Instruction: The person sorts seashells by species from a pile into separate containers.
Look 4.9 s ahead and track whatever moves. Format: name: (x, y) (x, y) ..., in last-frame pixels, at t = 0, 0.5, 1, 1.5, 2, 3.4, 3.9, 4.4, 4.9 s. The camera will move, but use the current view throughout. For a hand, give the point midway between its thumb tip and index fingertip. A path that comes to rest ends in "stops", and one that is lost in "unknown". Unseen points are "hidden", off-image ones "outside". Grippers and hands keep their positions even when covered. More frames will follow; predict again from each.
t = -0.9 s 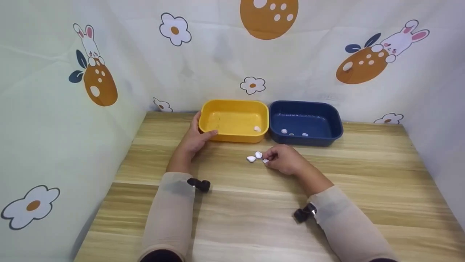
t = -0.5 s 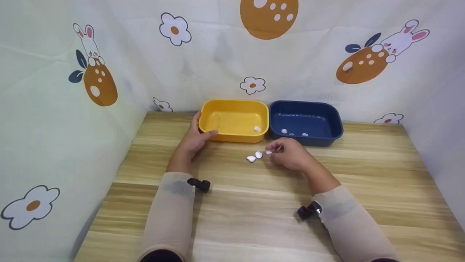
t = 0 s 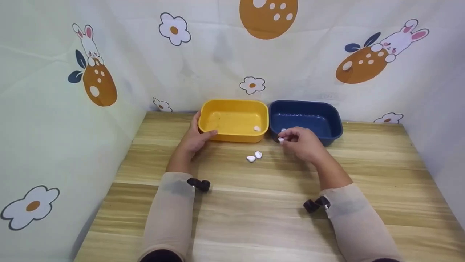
small white seashell: (281, 140) (306, 127) (307, 130) hidden hidden hidden hidden hidden hidden
rounded white seashell: (259, 155) (259, 155) (259, 155) (259, 155) (259, 155) (258, 155) (257, 153) (253, 140) (246, 121)
right hand: (277, 143) (301, 129) (306, 127) (284, 129) (263, 132) (255, 160) (254, 158) (249, 144) (241, 125)

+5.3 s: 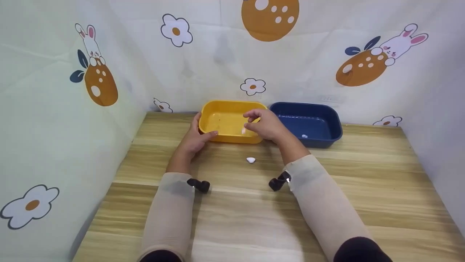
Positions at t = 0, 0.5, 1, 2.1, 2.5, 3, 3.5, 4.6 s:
triangular white seashell: (251, 159) (251, 159) (251, 159) (250, 159) (251, 160) (251, 160) (250, 156) (250, 127)
right hand: (241, 124) (245, 136) (251, 144) (246, 162) (246, 165) (246, 165) (246, 162) (246, 131)

